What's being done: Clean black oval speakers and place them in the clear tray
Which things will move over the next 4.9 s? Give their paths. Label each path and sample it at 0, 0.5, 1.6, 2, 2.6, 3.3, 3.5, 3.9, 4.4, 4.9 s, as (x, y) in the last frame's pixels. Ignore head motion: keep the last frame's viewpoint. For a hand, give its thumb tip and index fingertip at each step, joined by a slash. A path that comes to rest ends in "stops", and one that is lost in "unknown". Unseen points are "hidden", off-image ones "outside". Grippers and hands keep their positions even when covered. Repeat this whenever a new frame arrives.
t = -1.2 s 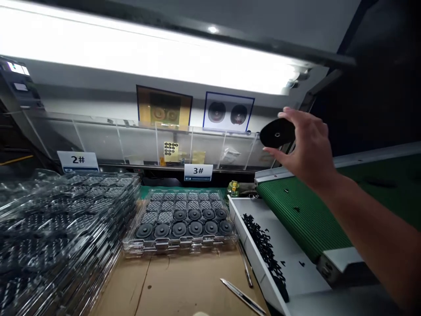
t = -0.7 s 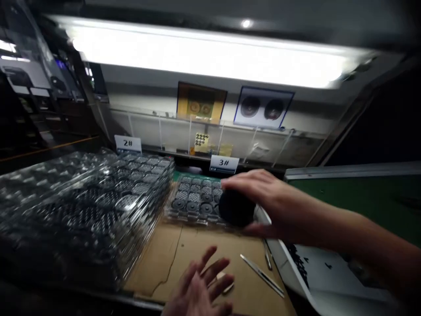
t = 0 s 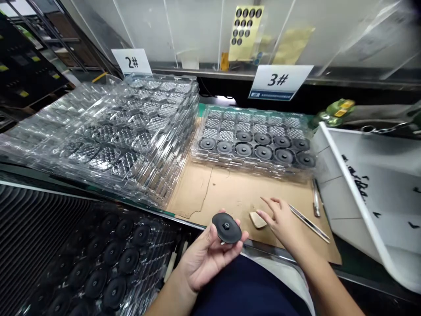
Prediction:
black oval speaker: (226, 227) (220, 210) (259, 223) (269, 245) (245, 228) (215, 213) (219, 218) (227, 221) (256, 235) (267, 227)
cream wedge-shaped sponge: (258, 219) (254, 222) (281, 230) (287, 210) (267, 201) (249, 200) (223, 235) (244, 251) (268, 206) (292, 240)
left hand: (215, 225)/(226, 214) (210, 207)/(216, 202) (266, 227)/(259, 203) (280, 247)/(273, 231) (236, 223)/(242, 206) (204, 210)/(211, 198) (215, 227)/(217, 204) (228, 240)/(222, 200) (260, 242)/(251, 210) (269, 240)/(257, 200)
right hand: (258, 207)/(259, 199) (251, 223)/(254, 219) (278, 231)/(268, 219) (278, 223)/(261, 215) (259, 199)/(255, 196) (244, 204)/(243, 195) (228, 232)/(214, 220) (239, 246)/(225, 232) (264, 233)/(251, 215) (286, 241)/(272, 225)

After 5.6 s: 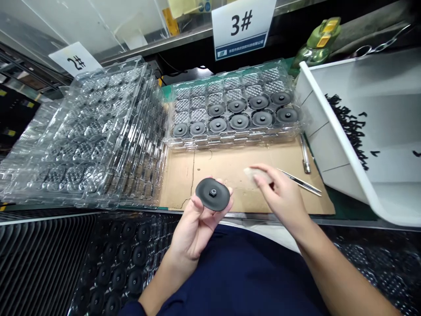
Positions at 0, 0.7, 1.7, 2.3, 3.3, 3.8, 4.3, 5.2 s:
black oval speaker: (212, 194) (209, 206) hidden (199, 229) (212, 217) (213, 233) (194, 224) (171, 213)
cream wedge-shaped sponge: (255, 176) (209, 227) (208, 189) (192, 212) (187, 233) (226, 230) (174, 232) (223, 202)
left hand: (197, 200)/(209, 183) (207, 220)/(212, 187) unknown
right hand: (251, 189)/(242, 181) (217, 227)/(198, 215) (215, 201)/(203, 195) (221, 214)/(202, 202) (215, 243)/(195, 228) (234, 245)/(213, 231) (198, 232)/(185, 216) (221, 204)/(215, 197)

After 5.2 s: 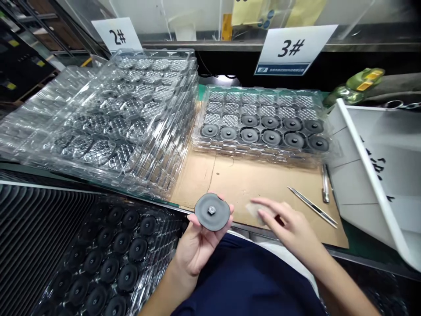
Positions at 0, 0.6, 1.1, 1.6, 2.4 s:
black oval speaker: (212, 212) (255, 228) (258, 212) stops
metal tweezers: (313, 206) (311, 203) (315, 230) (318, 238) (318, 237)
left hand: (196, 213)/(212, 194) (262, 247)/(222, 199) (262, 227)/(236, 187) (258, 221)/(259, 200) (258, 221)/(261, 200)
right hand: (256, 213)/(247, 205) (299, 200)/(300, 192) (304, 228)/(297, 217) (316, 248)/(304, 232) (314, 246)/(303, 230)

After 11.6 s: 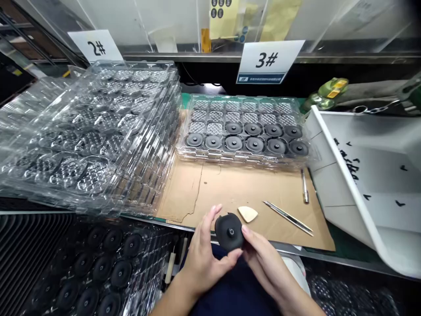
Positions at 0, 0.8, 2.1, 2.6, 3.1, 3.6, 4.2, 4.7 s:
black oval speaker: (230, 232) (216, 198) (265, 263) (240, 242) (223, 227) (216, 226) (244, 253) (241, 259)
cream wedge-shaped sponge: (247, 213) (240, 215) (262, 287) (226, 268) (241, 221) (242, 207) (254, 272) outside
left hand: (235, 250)/(214, 210) (208, 198)/(214, 191) (285, 314)/(275, 250) unknown
right hand: (240, 226)/(227, 226) (243, 214)/(240, 210) (288, 288)/(260, 279) (255, 268)/(238, 245) (244, 226)/(239, 215) (239, 215)/(232, 204) (264, 276)/(242, 260) outside/(260, 308)

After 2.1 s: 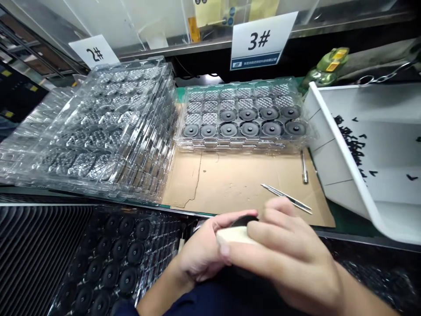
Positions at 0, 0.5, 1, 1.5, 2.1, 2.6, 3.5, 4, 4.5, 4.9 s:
black oval speaker: (243, 224) (226, 211) (213, 202) (207, 202) (224, 217) (221, 221) (214, 228) (212, 226) (207, 215) (214, 212)
cream wedge-shaped sponge: (234, 237) (203, 223) (239, 204) (231, 184) (228, 227) (227, 251) (256, 212) (220, 204) (242, 214) (222, 239)
right hand: (256, 238)/(232, 231) (230, 224)/(214, 206) (242, 208)/(238, 199) (228, 191)/(222, 183) (238, 231)/(219, 218) (253, 260)/(227, 247) (258, 217)/(251, 206) (233, 211)/(216, 198) (245, 207)/(241, 204) (228, 233)/(210, 225)

